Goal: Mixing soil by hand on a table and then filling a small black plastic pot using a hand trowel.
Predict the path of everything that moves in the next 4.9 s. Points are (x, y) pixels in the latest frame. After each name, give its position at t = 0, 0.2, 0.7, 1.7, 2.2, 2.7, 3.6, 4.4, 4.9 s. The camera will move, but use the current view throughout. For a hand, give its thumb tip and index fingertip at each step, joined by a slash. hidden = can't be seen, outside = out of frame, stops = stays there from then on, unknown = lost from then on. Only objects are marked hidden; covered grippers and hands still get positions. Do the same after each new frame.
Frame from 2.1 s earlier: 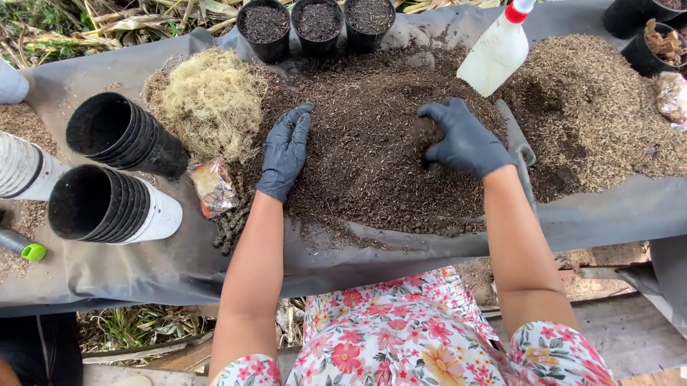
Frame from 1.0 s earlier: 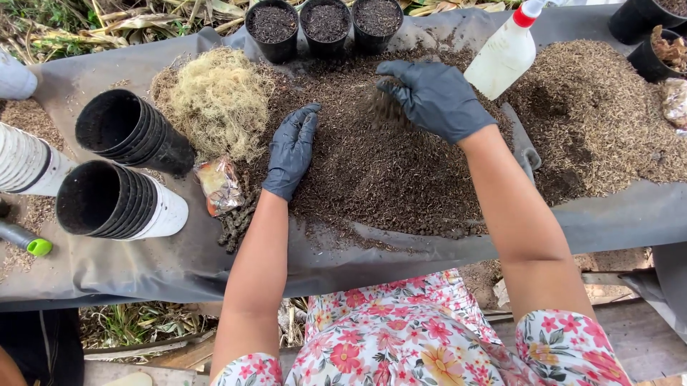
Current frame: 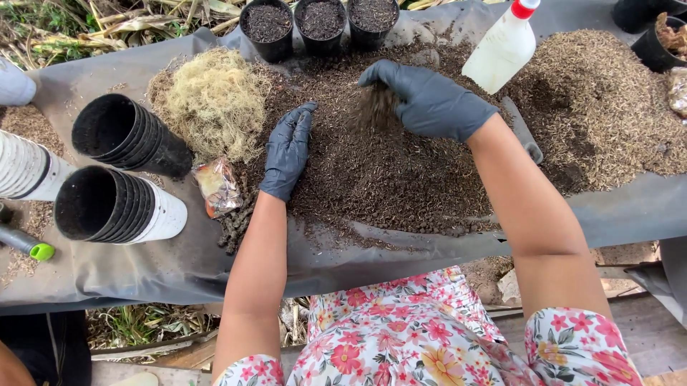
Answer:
left hand: (305, 117)/(312, 103) (289, 106)/(313, 100) (285, 96)/(312, 96) (276, 105)/(310, 102) (262, 103)/(305, 97) (283, 108)/(309, 102) (351, 160)/(328, 108) (345, 148)/(331, 108) (320, 71)/(315, 61)
right hand: (411, 104)/(359, 90) (343, 161)/(331, 132) (349, 142)/(352, 135) (369, 77)/(360, 79) (328, 200)/(303, 167) (384, 115)/(369, 91) (419, 146)/(423, 104) (402, 115)/(413, 76) (388, 55)/(389, 45)

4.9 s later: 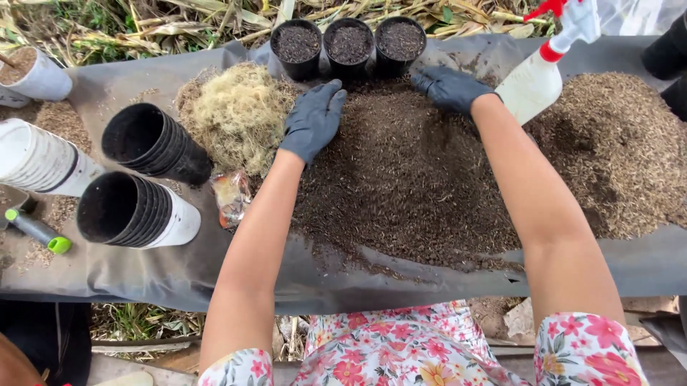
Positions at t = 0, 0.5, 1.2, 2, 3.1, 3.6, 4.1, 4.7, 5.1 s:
small black plastic pot: (135, 133) (135, 133) (135, 133) (135, 133) (135, 133) (135, 133) (132, 125) (127, 115) (341, 138)
left hand: (342, 94)/(339, 82) (375, 105)/(374, 97) (384, 199)/(382, 127) (379, 125)/(384, 101) (377, 127)/(379, 101) (356, 183)/(343, 145) (178, 126)/(146, 121) (94, 103)/(82, 107) (323, 158)/(322, 156)
right hand: (411, 84)/(412, 73) (375, 114)/(378, 91) (398, 201)/(380, 152) (418, 109)/(418, 108) (415, 108)/(406, 106) (399, 163)/(391, 150) (463, 169)/(431, 159) (467, 192)/(444, 187) (406, 197)/(421, 155)

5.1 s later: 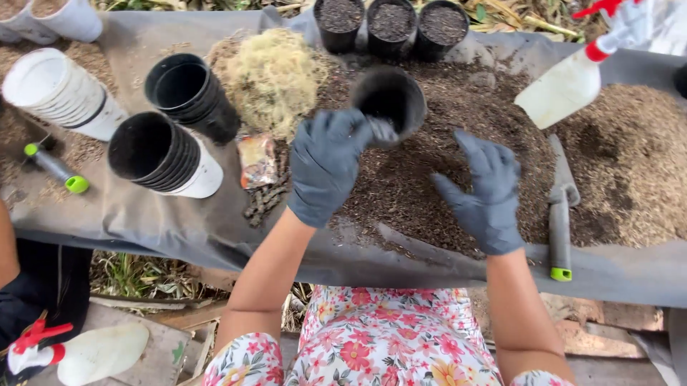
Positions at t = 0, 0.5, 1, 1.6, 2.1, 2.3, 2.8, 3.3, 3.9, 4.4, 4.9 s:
small black plastic pot: (388, 104) (393, 152) (351, 137) (342, 135) (344, 136) (348, 136) (352, 136) (344, 131) stops
hand trowel with grey and green handle: (561, 202) (561, 202) (561, 188) (544, 149) (497, 130) (549, 143) (493, 141) (488, 147) (485, 113) (408, 87) (505, 114)
left hand: (363, 124)/(362, 123) (404, 177)/(380, 113) (372, 156)/(331, 113) (366, 153)/(323, 113) (364, 155)/(319, 113) (364, 158)/(319, 115) (368, 160)/(323, 112) (367, 150)/(319, 109) (369, 147)/(320, 103) stops
right hand: (435, 176)/(457, 135) (394, 188)/(424, 118) (541, 205)/(567, 198) (541, 169)/(554, 178) (502, 149)/(516, 138) (554, 161)/(571, 155) (493, 147)/(492, 162) (488, 156)/(510, 159) (506, 112)/(515, 117) (436, 75)/(450, 95) (554, 123)/(554, 119)

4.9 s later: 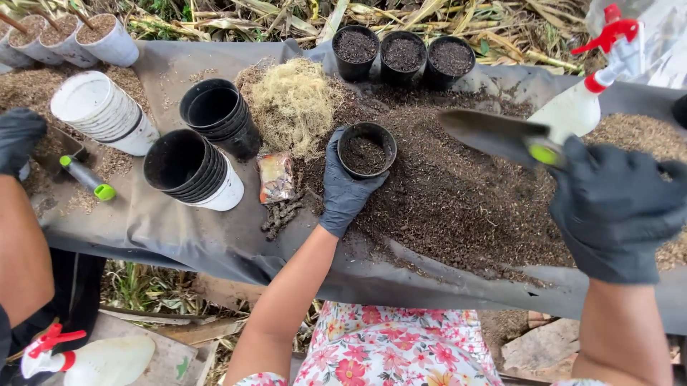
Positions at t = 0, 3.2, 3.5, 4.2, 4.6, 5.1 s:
hand trowel with grey and green handle: (521, 142) (419, 139) (404, 142) (519, 154) (489, 162) (496, 166)
left hand: (386, 170)/(347, 129) (390, 176)/(363, 133) (386, 179)/(354, 132) (389, 173)/(355, 125) (390, 176)/(359, 123) (381, 190)/(323, 127)
right hand: (567, 151)/(567, 148) (443, 141)/(421, 131) (491, 123)/(484, 142) (552, 164)/(554, 140) (506, 187)/(519, 165) (513, 183)/(528, 168)

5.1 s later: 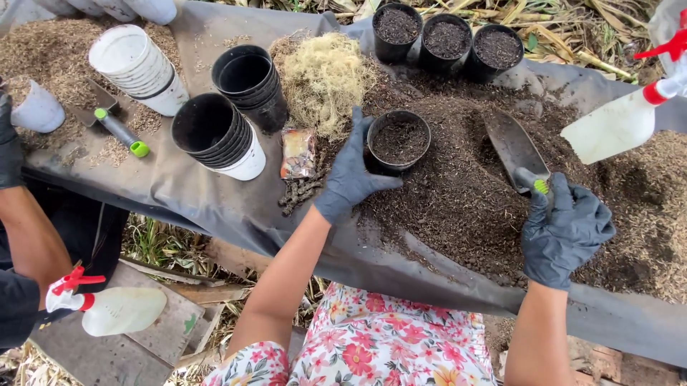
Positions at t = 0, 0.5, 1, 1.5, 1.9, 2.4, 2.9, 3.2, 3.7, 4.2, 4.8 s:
large clump of pale plant fibre: (324, 81) (324, 81) (324, 81) (324, 81) (316, 85) (336, 72) (335, 66) (333, 65) (339, 65) (323, 67) (322, 75)
small tuft of pale plant fibre: hidden hidden hidden hidden hidden hidden hidden hidden (365, 17) (377, 1) (380, 72)
left hand: (403, 178)/(353, 106) (326, 135)/(319, 129) (313, 114)/(309, 100) (332, 138)/(334, 128) (335, 130)/(338, 121) (326, 66)/(304, 40) (315, 69)/(314, 55) (316, 70)/(311, 59) (316, 62)/(306, 33) (351, 79)/(337, 45) (370, 83)/(370, 77)
right hand: (542, 188)/(561, 174) (529, 197)/(539, 177) (431, 175)/(426, 159) (347, 47)/(335, 37) (328, 52)/(319, 36) (326, 35)/(319, 31) (348, 28)/(342, 25) (341, 57)/(348, 35) (368, 34)/(374, 33) outside (392, 62)/(382, 58)

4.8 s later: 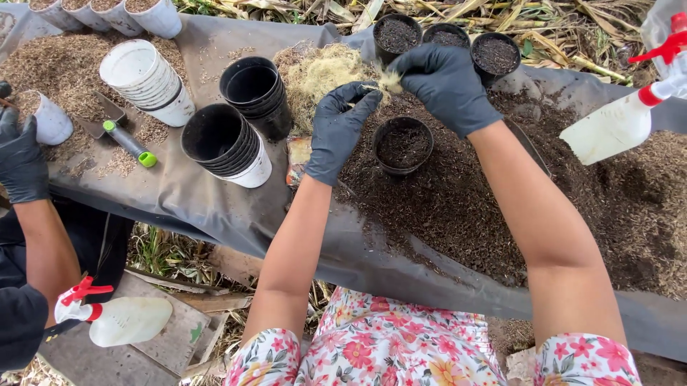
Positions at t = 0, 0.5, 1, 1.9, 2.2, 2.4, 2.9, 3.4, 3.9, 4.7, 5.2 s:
small black plastic pot: (404, 147) (404, 147) (397, 151) (392, 154) (393, 154) (393, 154) (393, 152) (399, 151) (397, 148) (373, 141) (376, 140)
hand trowel with grey and green handle: (531, 150) (531, 150) (531, 150) (531, 150) (531, 150) (531, 150) (531, 150) (531, 150) (532, 173) (533, 173) (568, 139)
small tuft of pale plant fibre: (388, 85) (387, 107) (400, 143) (400, 161) (400, 159) (392, 147) (397, 157) (396, 155) (394, 152) (376, 145) (379, 145)
left hand: (377, 95)/(376, 90) (394, 112)/(387, 101) (405, 187)/(369, 110) (417, 175)/(377, 116) (416, 177)/(376, 120) (416, 178)/(377, 122) (415, 178)/(377, 123) (406, 185)/(373, 123) (415, 172)/(382, 124) (400, 161)/(354, 118) (402, 160)/(359, 119)
right hand: (399, 76)/(389, 72) (394, 107)/(395, 107) (407, 140)/(402, 135) (400, 146)/(400, 148) (400, 151)/(396, 149) (401, 148)/(404, 140) (390, 143)/(403, 148) (427, 143)/(429, 145) (540, 204)/(552, 200) (535, 209)/(555, 201) (564, 186)/(576, 148)

